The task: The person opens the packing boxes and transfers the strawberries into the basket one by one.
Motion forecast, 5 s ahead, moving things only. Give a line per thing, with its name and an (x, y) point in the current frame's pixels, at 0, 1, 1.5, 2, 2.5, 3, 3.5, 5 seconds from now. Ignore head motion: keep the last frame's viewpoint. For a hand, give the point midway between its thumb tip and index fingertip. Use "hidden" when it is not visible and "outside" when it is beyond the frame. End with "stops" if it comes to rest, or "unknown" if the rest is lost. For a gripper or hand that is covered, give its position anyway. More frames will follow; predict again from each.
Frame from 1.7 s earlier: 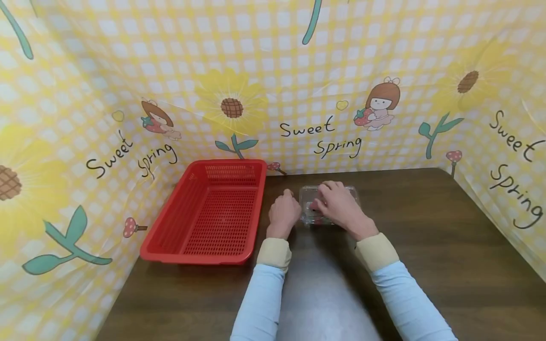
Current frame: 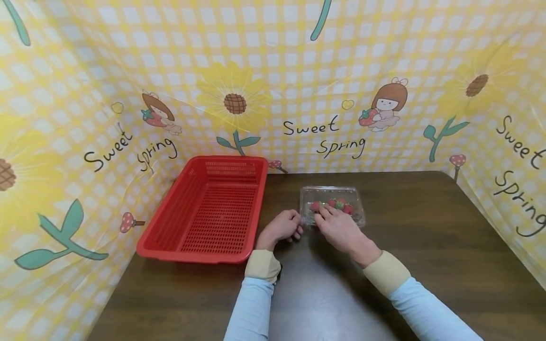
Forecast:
left hand: (292, 220) (291, 221) (291, 222) (290, 222) (289, 221) (290, 222) (290, 228) (234, 218)
right hand: (311, 220) (311, 220) (311, 220) (310, 218) (312, 210) (311, 190) (310, 164) (299, 194)

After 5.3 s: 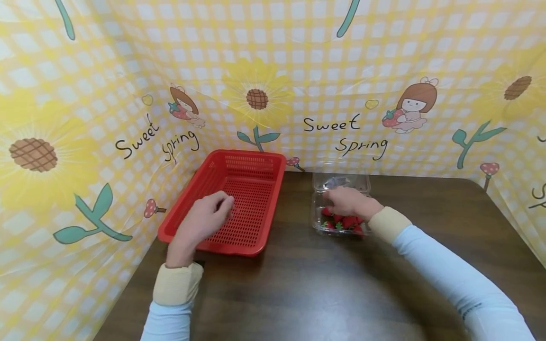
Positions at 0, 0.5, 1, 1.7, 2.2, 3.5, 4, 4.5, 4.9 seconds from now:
red strawberry: (327, 212) (327, 212) (327, 212) (328, 207) (316, 183) (241, 172) hidden hidden hidden
left hand: (224, 206) (187, 196) (169, 210) (175, 216) stops
right hand: (320, 208) (321, 214) (322, 214) (321, 210) (310, 187) (235, 177) (220, 185) (213, 193) (217, 200)

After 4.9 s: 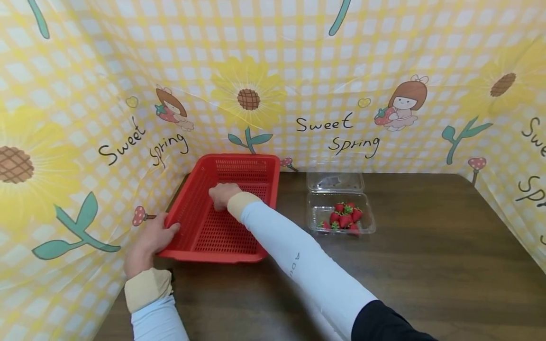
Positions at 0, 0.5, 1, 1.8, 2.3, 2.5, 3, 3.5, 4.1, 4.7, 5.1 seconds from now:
red strawberry: (334, 217) (334, 217) (334, 217) (334, 217) (334, 217) (334, 217) (335, 216) (335, 215) (336, 211) (320, 191) (299, 175)
right hand: (210, 204) (205, 198) (195, 182) (259, 168) (303, 185) (312, 191) (325, 213) (328, 217) (329, 214) (307, 194) (287, 180)

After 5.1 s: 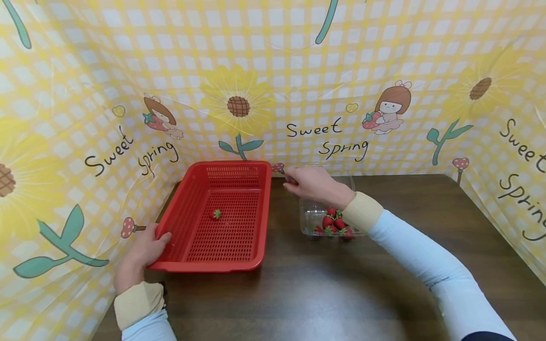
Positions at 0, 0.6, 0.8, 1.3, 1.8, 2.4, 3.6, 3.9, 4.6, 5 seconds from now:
red strawberry: (291, 180) (256, 179) (246, 181) (230, 200) (228, 211) (231, 217) (234, 220) stops
right hand: (279, 185) (245, 185) (234, 189) (219, 206) (219, 214) (223, 212) (274, 187) (295, 195) (328, 212) (327, 213)

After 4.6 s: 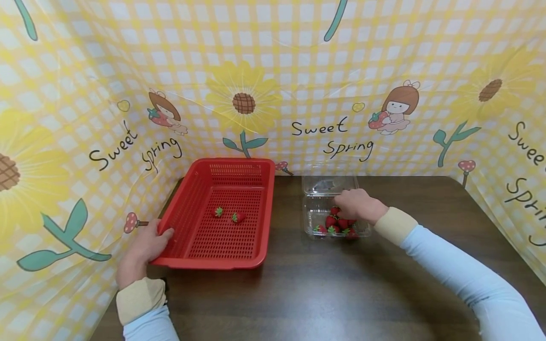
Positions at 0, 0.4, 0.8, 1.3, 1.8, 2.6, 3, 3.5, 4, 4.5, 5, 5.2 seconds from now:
red strawberry: (343, 213) (341, 212) (340, 204) (308, 180) (268, 166) (223, 175) hidden hidden hidden (228, 215) stops
right hand: (332, 212) (331, 212) (329, 206) (298, 182) (253, 169) (218, 180) (208, 196) (210, 207) (213, 210) (211, 203) (212, 181) (220, 172)

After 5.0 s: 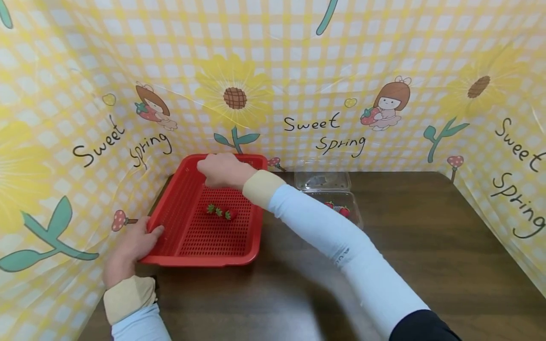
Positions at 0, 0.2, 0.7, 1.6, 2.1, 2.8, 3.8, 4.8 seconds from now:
red strawberry: (322, 217) (322, 217) (322, 217) (322, 217) (322, 217) (317, 213) (279, 173) (238, 200)
right hand: (203, 178) (212, 169) (254, 165) (310, 199) (313, 214) (309, 213) (273, 179) (231, 203)

